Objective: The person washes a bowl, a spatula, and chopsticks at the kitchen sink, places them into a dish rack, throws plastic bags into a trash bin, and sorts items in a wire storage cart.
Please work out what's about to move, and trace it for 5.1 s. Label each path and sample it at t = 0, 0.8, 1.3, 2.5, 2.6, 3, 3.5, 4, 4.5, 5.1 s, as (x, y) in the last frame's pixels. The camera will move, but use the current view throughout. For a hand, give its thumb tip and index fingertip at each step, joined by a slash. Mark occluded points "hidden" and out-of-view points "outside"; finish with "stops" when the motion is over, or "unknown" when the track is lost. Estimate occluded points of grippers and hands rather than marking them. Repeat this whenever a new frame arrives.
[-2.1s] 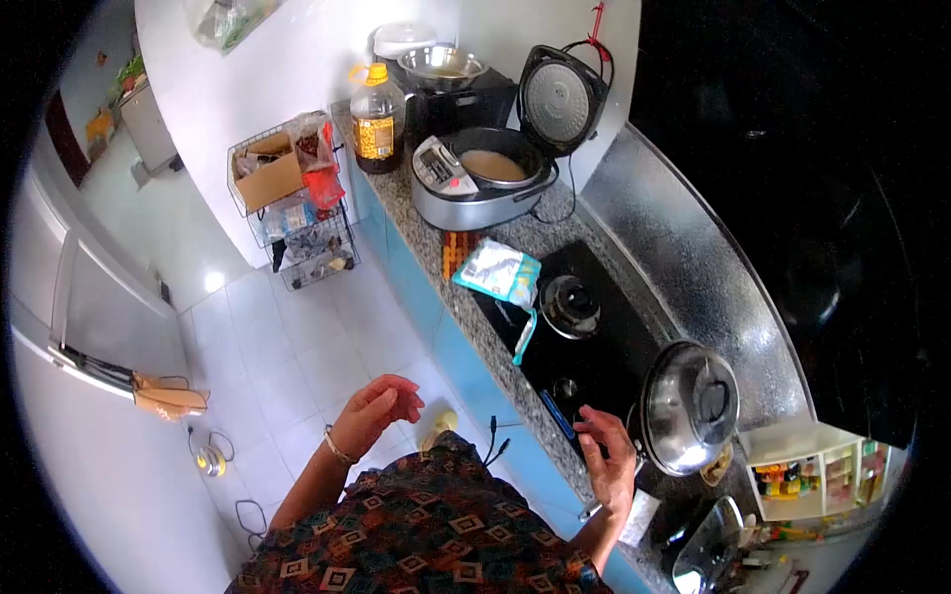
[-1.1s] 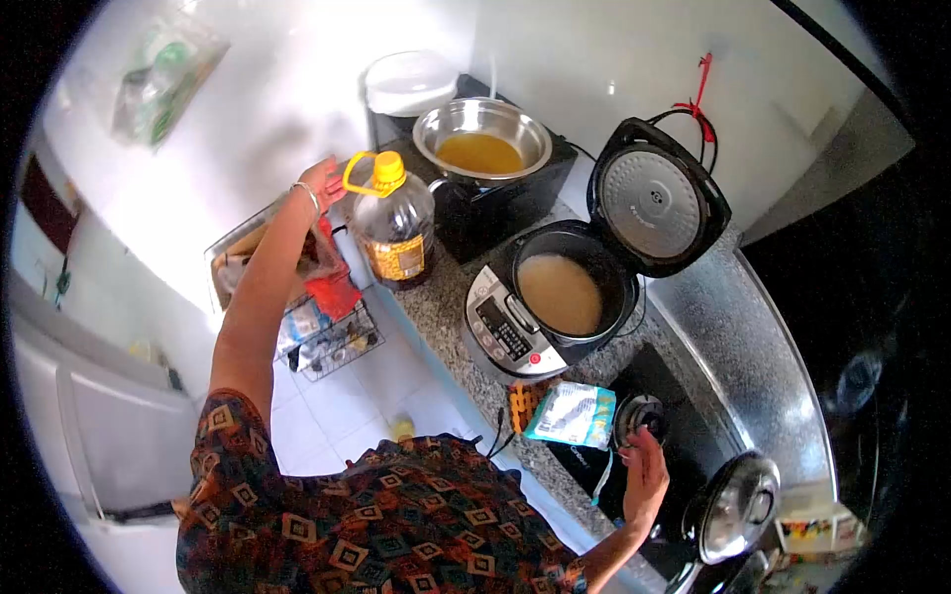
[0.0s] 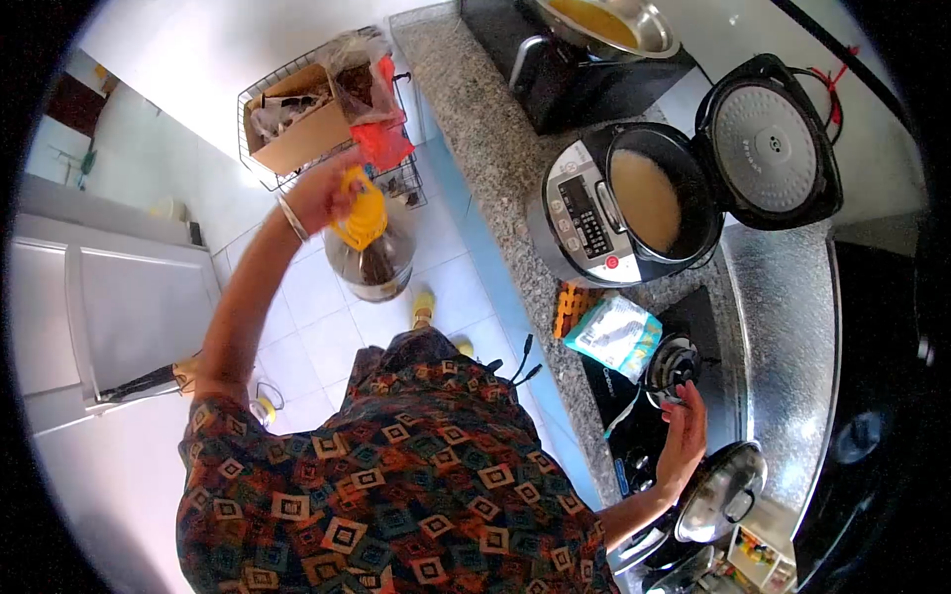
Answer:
oil bottle with yellow cap: (369, 245) (418, 255) (434, 236) (419, 229) stops
open cardboard box: (297, 120) (297, 120) (297, 120) (297, 120) (297, 120) (287, 111) (298, 118) (288, 104) (281, 95) (281, 95)
clear bag of dried red food: (363, 80) (363, 80) (363, 80) (363, 80) (363, 80) (363, 80) (363, 80) (363, 80) (366, 81) (329, 21)
left hand: (355, 157)/(367, 160) (415, 246)/(411, 250) (431, 226)/(427, 233) (300, 315)/(302, 318) (286, 286)/(288, 288) (250, 120)/(252, 118) (287, 106)/(287, 106) (302, 82)/(304, 76) (345, 56)/(347, 45) outside
right hand: (681, 409)/(690, 386) (645, 429)/(646, 421) (626, 432)/(627, 426) (478, 377)/(472, 363) (479, 370)/(487, 357) (443, 293)/(451, 284) (415, 280)/(425, 274) (421, 238)/(429, 235) (389, 121)/(392, 130) (348, 18)/(363, 11)

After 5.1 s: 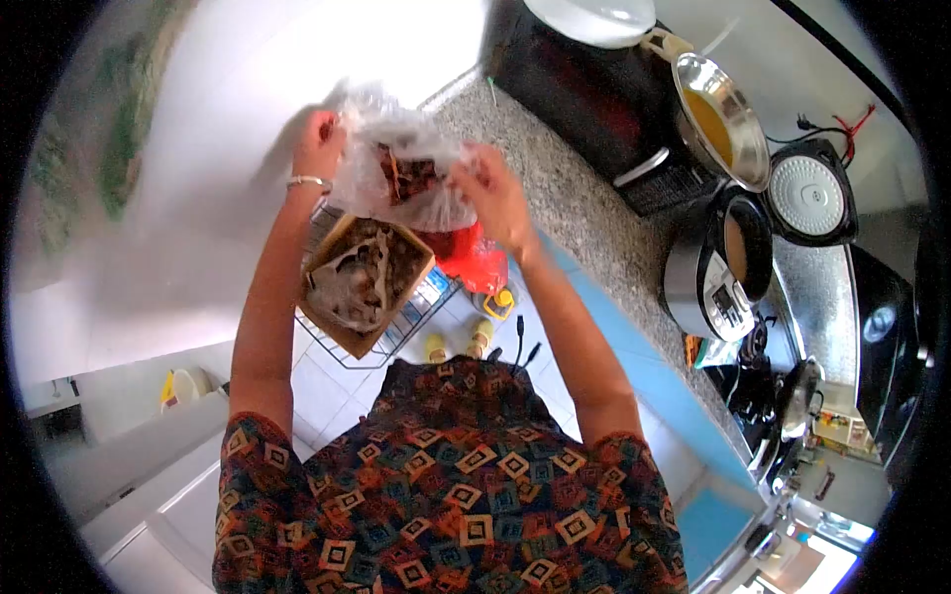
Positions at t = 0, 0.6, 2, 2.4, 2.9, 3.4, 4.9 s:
clear bag of dried red food: (398, 166) (522, 167) (576, 179) stops
red plastic bag: (468, 255) (468, 255) (435, 223) (425, 219) (425, 224) (444, 230) (654, 405)
left hand: (341, 128)/(337, 123) (474, 92)/(486, 54) (401, 176)/(402, 167) (357, 235)/(362, 219) (385, 179)/(389, 157) (398, 171)/(409, 150) (694, 387)/(706, 381)
right hand: (458, 173)/(464, 152) (542, 109)/(559, 95) (626, 189)/(631, 187) (641, 215)/(649, 217) (472, 267)/(476, 240) (525, 271)/(528, 272) (718, 454)/(713, 447)

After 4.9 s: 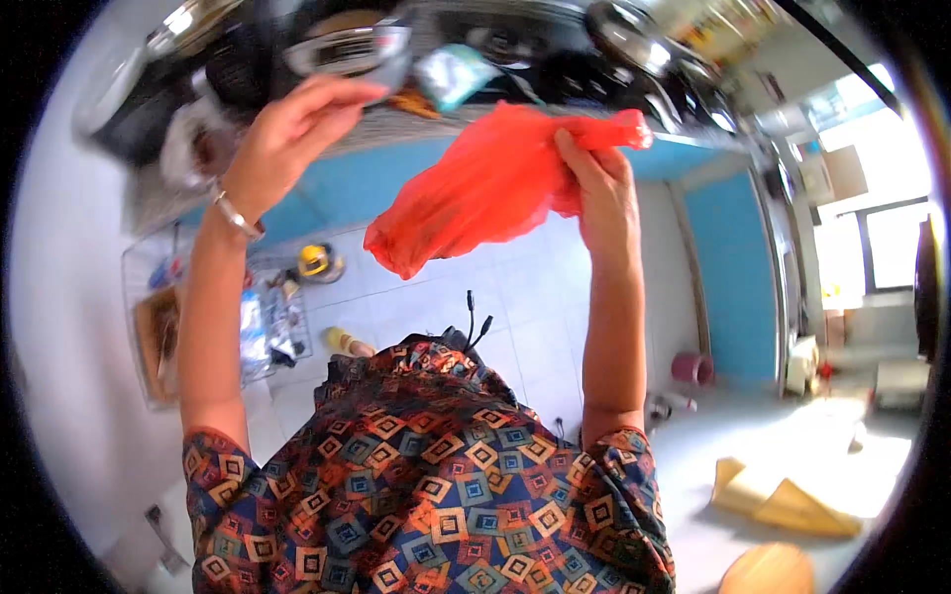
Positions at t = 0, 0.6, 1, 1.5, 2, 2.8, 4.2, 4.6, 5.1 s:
red plastic bag: (483, 181) (641, 220) (593, 224) (597, 259) (637, 248) (570, 361) hidden hidden hidden
left hand: (353, 116)/(377, 92) (290, 342)/(296, 334) (272, 268)/(280, 262) (276, 336)/(282, 333) (299, 285)/(304, 280) (243, 329)/(251, 325) (169, 387)/(177, 381) (129, 374)/(135, 370) (74, 317)/(80, 312)
right hand: (566, 133)/(554, 134) (677, 208)/(672, 206) (654, 216)/(646, 213) (636, 256)/(632, 250) (660, 283)/(662, 278) (575, 371)/(573, 370) (192, 156)/(199, 158) (114, 188)/(120, 190) (89, 209)/(93, 206)

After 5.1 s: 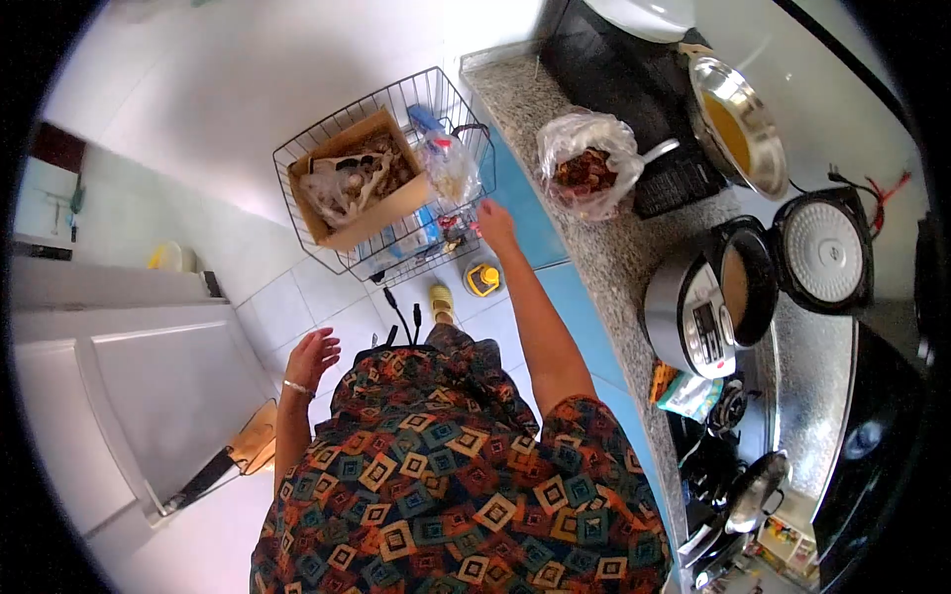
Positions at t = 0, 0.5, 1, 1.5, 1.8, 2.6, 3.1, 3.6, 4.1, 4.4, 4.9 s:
clear wrapper with red and blue print: (450, 169) (440, 160) (440, 162) (444, 128) (505, 189) (564, 476) (541, 453) (516, 433) (621, 405) (644, 339) (639, 322)
left hand: (317, 334)/(329, 331) (284, 344)/(298, 344) (283, 352)/(292, 354) (286, 338)/(296, 340) (296, 307)/(306, 310) (327, 286)/(329, 289) (307, 278)/(311, 282) (307, 234)/(310, 240) (317, 309)/(315, 315) (459, 314)/(449, 320) (437, 289)/(432, 299)
right hand: (476, 210)/(478, 205) (436, 208)/(442, 191) (443, 195)/(447, 190) (461, 166)/(463, 162) (512, 239)/(518, 233) (525, 473)/(532, 473) (507, 455)/(516, 457) (498, 435)/(506, 438) (600, 408)/(606, 412) (630, 340)/(632, 342) (616, 349)/(616, 351)

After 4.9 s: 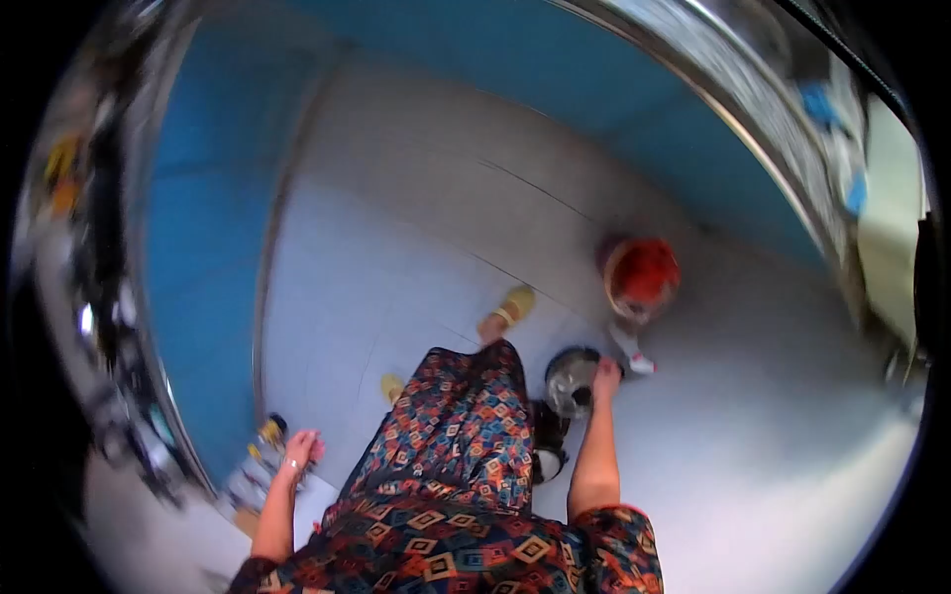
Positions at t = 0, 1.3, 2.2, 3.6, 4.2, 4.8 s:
small blue packet: (169, 362) (169, 362) (169, 362) (235, 491) hidden hidden
left hand: (312, 433)/(319, 435) (353, 492)/(359, 486) (326, 530)/(330, 524) (315, 533)/(318, 528) (313, 518)/(317, 513) (310, 480)/(312, 473)
right hand: (599, 359)/(602, 358) (267, 327)/(270, 320) (232, 434)/(236, 430) (231, 487)/(233, 484) (232, 461)/(233, 457) (258, 477)/(256, 473)

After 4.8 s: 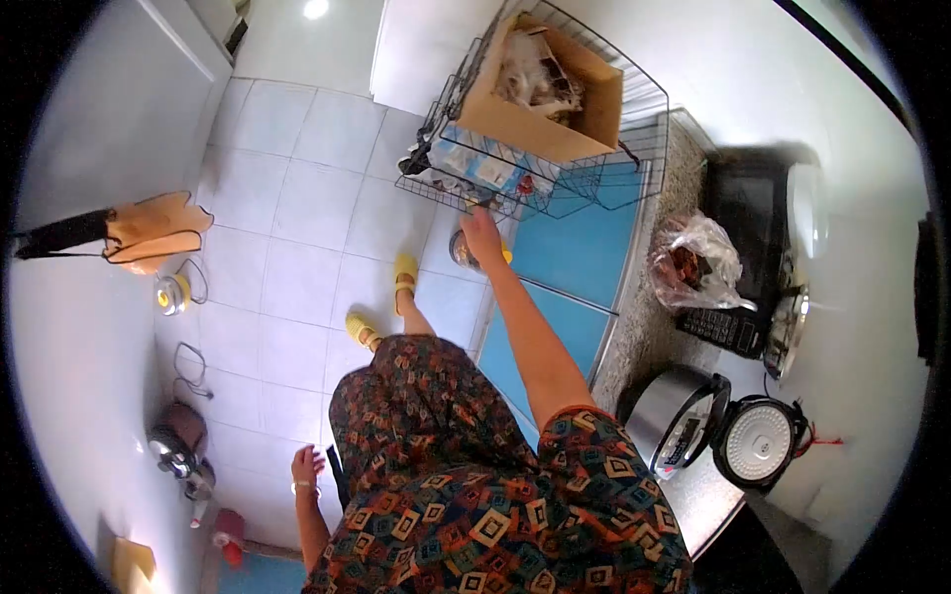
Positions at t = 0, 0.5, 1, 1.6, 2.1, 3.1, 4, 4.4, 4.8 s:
crumpled grayish clear bag: hidden (483, 183) (483, 183) (498, 171) (504, 187) (436, 179) stops
black and white plastic bag: (418, 157) (418, 157) (418, 157) (418, 157) (418, 157) (426, 153) (437, 165) (417, 161) (431, 160)
left hand: (307, 446)/(311, 444) (360, 454)/(365, 451) (368, 433)/(374, 431) (376, 440)/(382, 438) (374, 425)/(379, 425) (380, 422)/(385, 422) (379, 418)/(385, 417) (377, 422)/(383, 422) (370, 415)/(376, 414)
right hand: (461, 219)/(472, 210) (469, 145)/(501, 138) (488, 205)/(497, 193) (509, 177)/(521, 171) (521, 190)/(539, 193) (447, 151)/(458, 138) (481, 169)/(487, 166) (445, 177)/(450, 160) (458, 165)/(461, 156)

